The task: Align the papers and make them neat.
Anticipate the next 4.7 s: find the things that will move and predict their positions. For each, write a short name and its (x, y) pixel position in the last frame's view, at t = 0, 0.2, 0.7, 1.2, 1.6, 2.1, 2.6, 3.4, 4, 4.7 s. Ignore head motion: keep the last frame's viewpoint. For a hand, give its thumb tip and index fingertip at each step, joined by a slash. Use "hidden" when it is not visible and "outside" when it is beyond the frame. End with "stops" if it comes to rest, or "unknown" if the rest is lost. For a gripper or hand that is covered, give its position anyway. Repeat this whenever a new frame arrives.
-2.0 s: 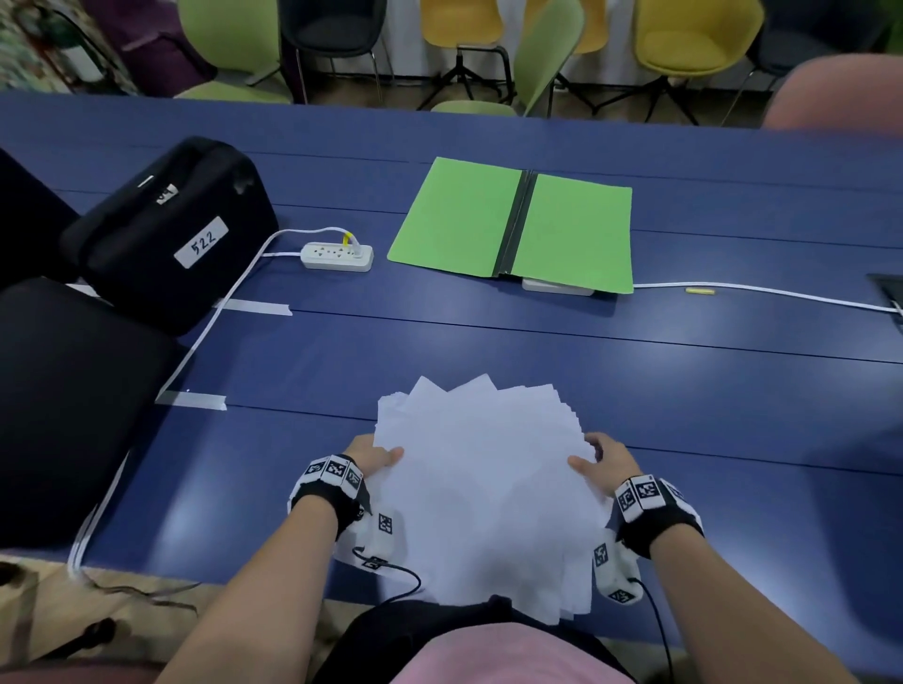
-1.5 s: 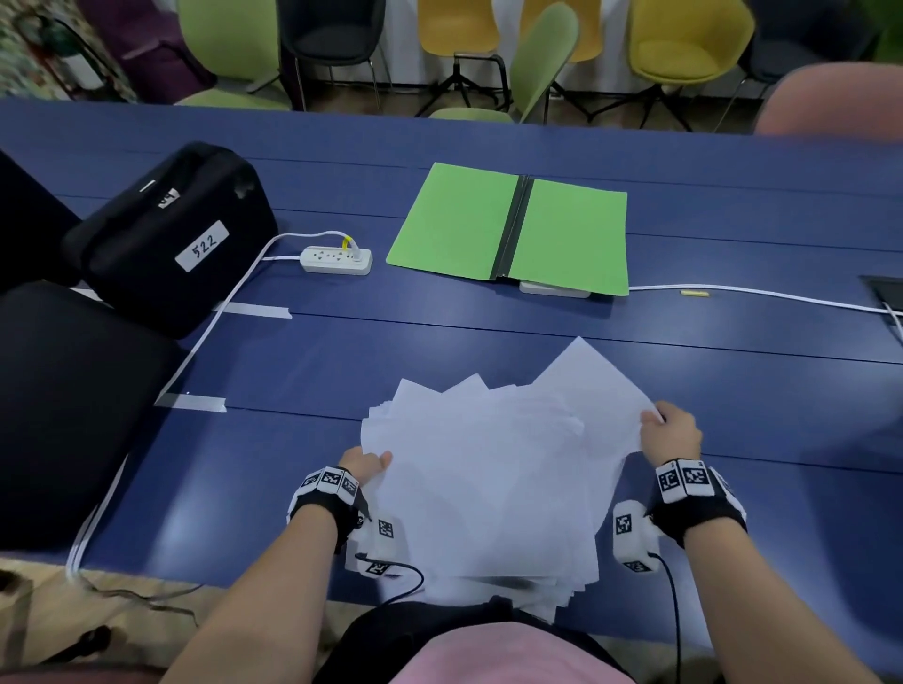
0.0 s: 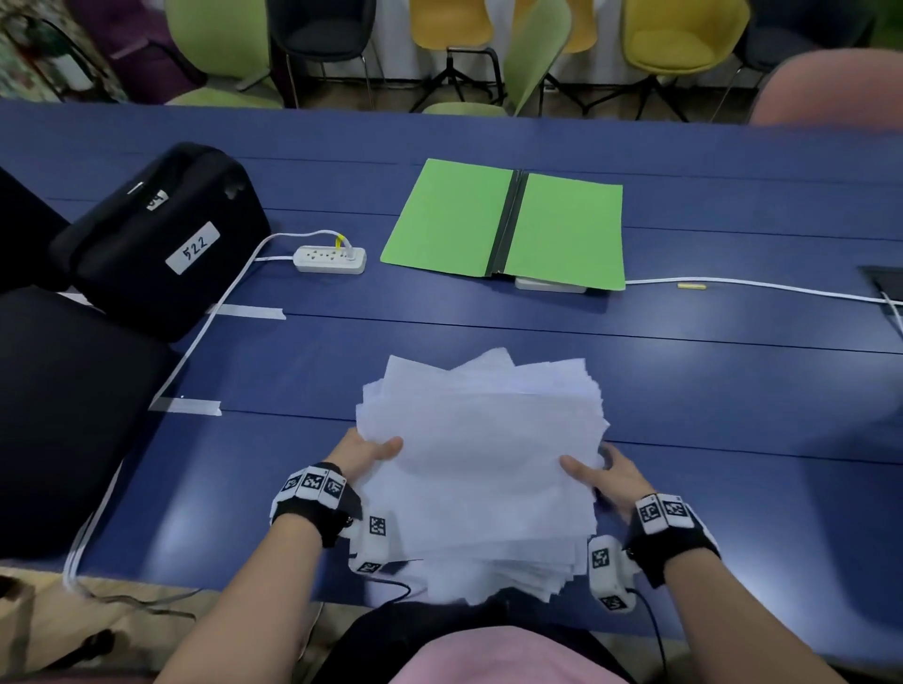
stack of white papers: (481, 470) (494, 404) (498, 367) (504, 353) (497, 367) (501, 370) (487, 365) (494, 363) (493, 364) (481, 369)
left hand: (405, 445)/(396, 432) (404, 398)/(400, 379) (419, 348)/(409, 345) (416, 333)/(399, 333) (409, 314)/(388, 317) (417, 311)/(404, 320) (419, 303)/(406, 332) (417, 300)/(406, 330) (414, 298)/(395, 340) (422, 314)/(408, 314)
right hand: (556, 460)/(581, 444) (562, 425)/(576, 415) (561, 396)/(573, 379) (564, 372)/(578, 347) (582, 336)/(589, 330) (591, 329)/(593, 325) (517, 333)/(529, 299) (523, 321)/(515, 308) (499, 322)/(489, 321) (505, 349)/(509, 346)

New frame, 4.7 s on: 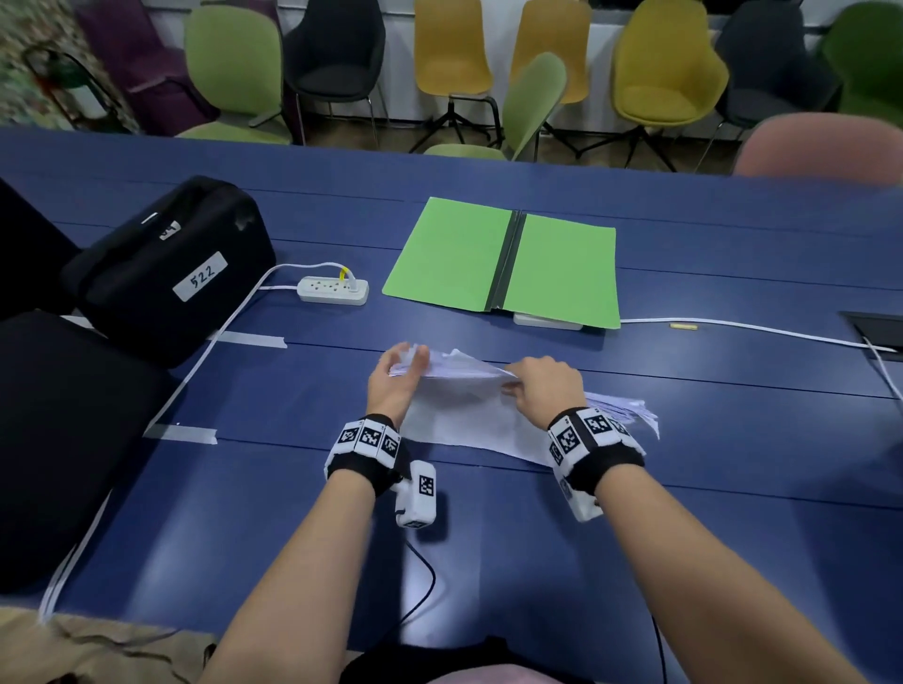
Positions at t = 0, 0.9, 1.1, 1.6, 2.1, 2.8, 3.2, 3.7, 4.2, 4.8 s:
stack of white papers: (483, 405) (506, 375) (512, 360) (524, 378) (515, 377) (503, 375) (503, 427) (502, 418) (495, 397) (496, 402)
left hand: (426, 349)/(412, 348) (472, 366)/(452, 343) (471, 353)/(452, 333) (476, 307)/(459, 325) (461, 317)/(454, 338) (438, 358)/(439, 349) (434, 415)/(426, 395) (426, 403)/(418, 385) (423, 394)/(411, 367) (411, 351)/(399, 357)
right hand: (506, 385)/(510, 383) (546, 383)/(552, 369) (559, 361)/(562, 355) (608, 334)/(610, 356) (556, 375)/(585, 329) (574, 375)/(585, 361) (566, 384)/(570, 397) (557, 427)/(570, 409) (562, 415)/(588, 384) (590, 363)/(597, 376)

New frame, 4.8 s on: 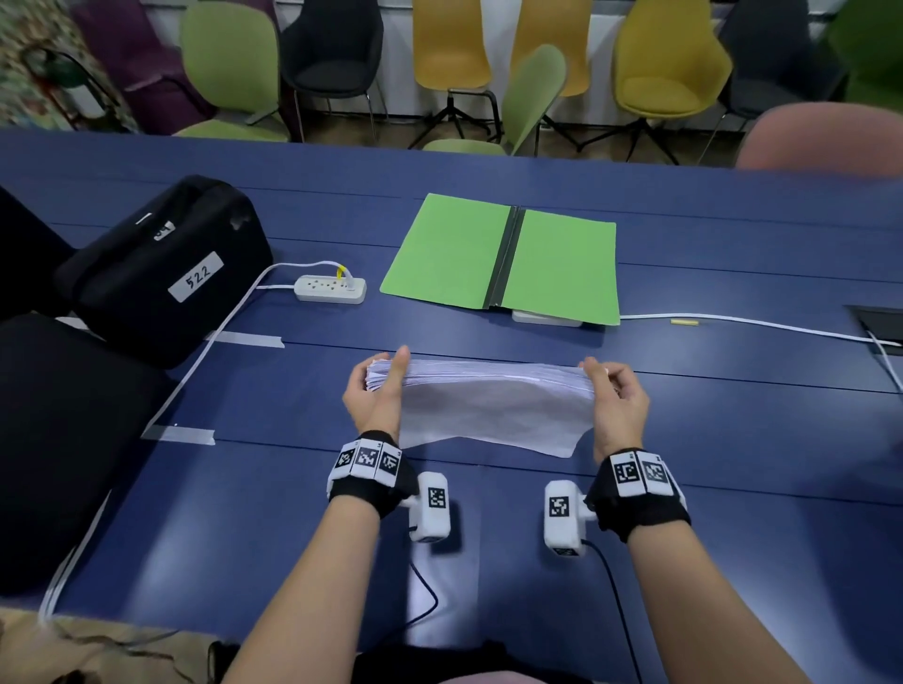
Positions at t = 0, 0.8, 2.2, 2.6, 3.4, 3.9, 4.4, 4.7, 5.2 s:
stack of white papers: (492, 402) (497, 398) (506, 413) (497, 412) (468, 422) (490, 382) (499, 406) (504, 395) (498, 391)
left hand: (406, 351)/(394, 357) (406, 342)/(400, 373) (419, 371)/(403, 377) (417, 359)/(400, 371) (426, 420)/(393, 381) (448, 381)/(432, 356) (440, 333)/(443, 347) (465, 347)/(443, 331) (425, 337)/(415, 321)
right hand: (588, 362)/(595, 375) (560, 458)/(579, 381) (594, 387)/(584, 389) (590, 391)/(575, 393) (499, 400)/(507, 404) (526, 397)/(535, 381) (574, 352)/(549, 360) (582, 347)/(569, 342) (565, 343)/(562, 337)

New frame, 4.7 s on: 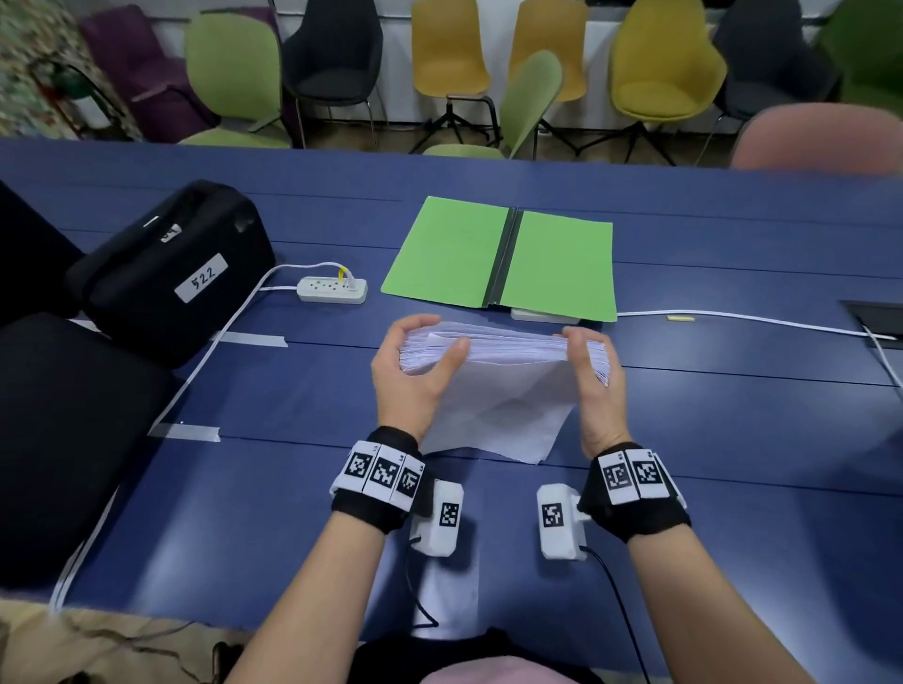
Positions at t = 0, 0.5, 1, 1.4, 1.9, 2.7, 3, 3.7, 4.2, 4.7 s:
stack of white papers: (501, 384) (495, 379) (495, 376) (494, 401) (511, 397) (497, 382) (500, 423) stops
left hand: (462, 337)/(441, 322) (424, 328)/(414, 313) (438, 327)/(425, 315) (424, 309)/(427, 345) (463, 261)/(453, 305) (413, 364)/(403, 358) (413, 381)/(407, 392) (412, 376)/(400, 389) (416, 379)/(404, 387) (418, 380)/(405, 384)
right hand: (575, 336)/(563, 333) (558, 332)/(557, 328) (572, 333)/(555, 331) (549, 328)/(543, 338) (512, 389)/(520, 383) (560, 406)/(568, 390) (582, 391)/(573, 406) (588, 398)/(591, 402) (598, 392)/(597, 393) (608, 400)/(606, 395)

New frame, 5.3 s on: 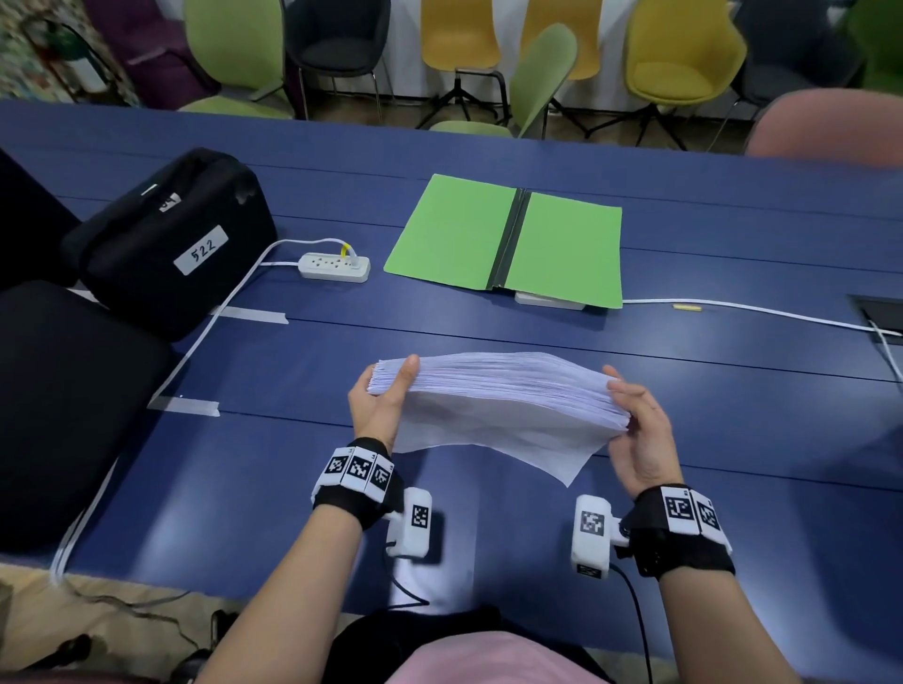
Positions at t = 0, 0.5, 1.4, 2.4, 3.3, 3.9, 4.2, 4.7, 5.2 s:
stack of white papers: (502, 406) (507, 406) (511, 410) (504, 396) (508, 391) (503, 361) (499, 375) stops
left hand: (419, 357)/(404, 364) (414, 353)/(394, 365) (409, 358)/(388, 391) (423, 352)/(417, 370) (479, 351)/(478, 340) (461, 355)/(450, 323) (461, 335)/(449, 327) (449, 312)/(449, 324) (449, 301)/(421, 310)
right hand: (611, 398)/(614, 395) (610, 403)/(615, 397) (616, 434)/(612, 381) (580, 368)/(582, 368) (550, 379)/(556, 374) (543, 375)/(547, 365) (533, 394)/(540, 371) (581, 337)/(559, 342) (577, 330)/(559, 330)

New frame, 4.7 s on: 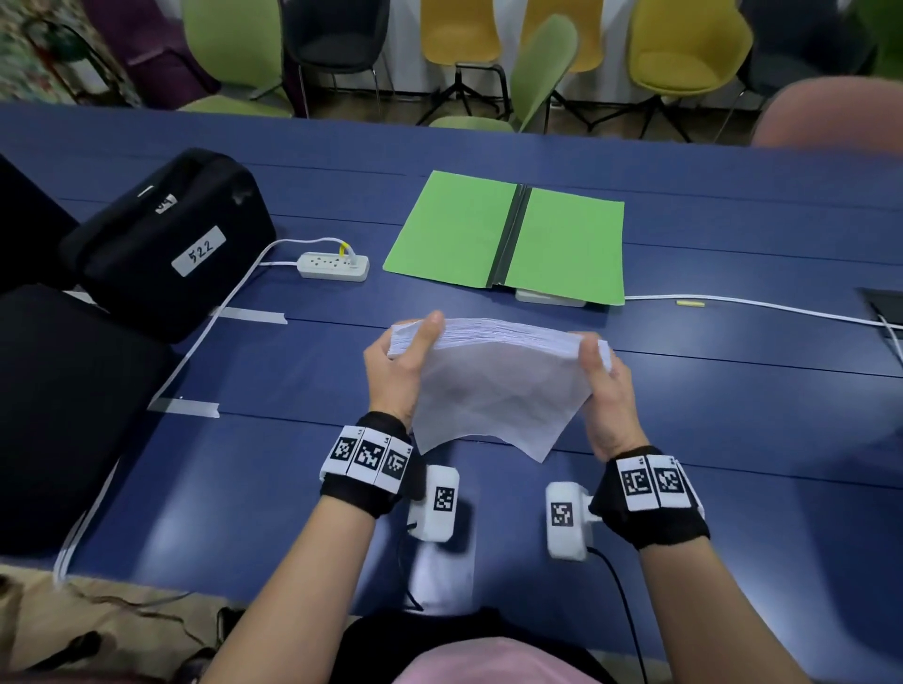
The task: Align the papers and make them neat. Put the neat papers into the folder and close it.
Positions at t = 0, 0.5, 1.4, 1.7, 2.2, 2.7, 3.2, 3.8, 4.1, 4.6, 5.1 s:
stack of white papers: (499, 381) (499, 378) (491, 360) (495, 370) (495, 377) (444, 415) (433, 405) (426, 374) (423, 393) (487, 418) (524, 445)
green folder with black spine: (509, 237) (509, 237) (509, 237) (509, 237) (509, 237) (509, 237) (505, 228) (511, 353) (468, 438) (409, 439) (443, 452)
left hand: (444, 313)/(444, 325) (443, 302)/(417, 311) (451, 349)/(428, 323) (464, 375)/(452, 359) (446, 409)/(445, 398) (395, 431)/(390, 431) (384, 426)/(384, 427) (382, 403)/(383, 400) (378, 421)/(376, 419) (432, 438)/(429, 434) (364, 461)/(288, 457)
right hand: (578, 338)/(556, 342) (574, 330)/(556, 330) (541, 350)/(543, 346) (515, 398)/(530, 388) (536, 368)/(534, 367) (595, 332)/(598, 316) (612, 286)/(612, 289) (592, 480)/(587, 464) (621, 550)/(606, 531) (522, 421)/(521, 433) (554, 446)/(568, 448)

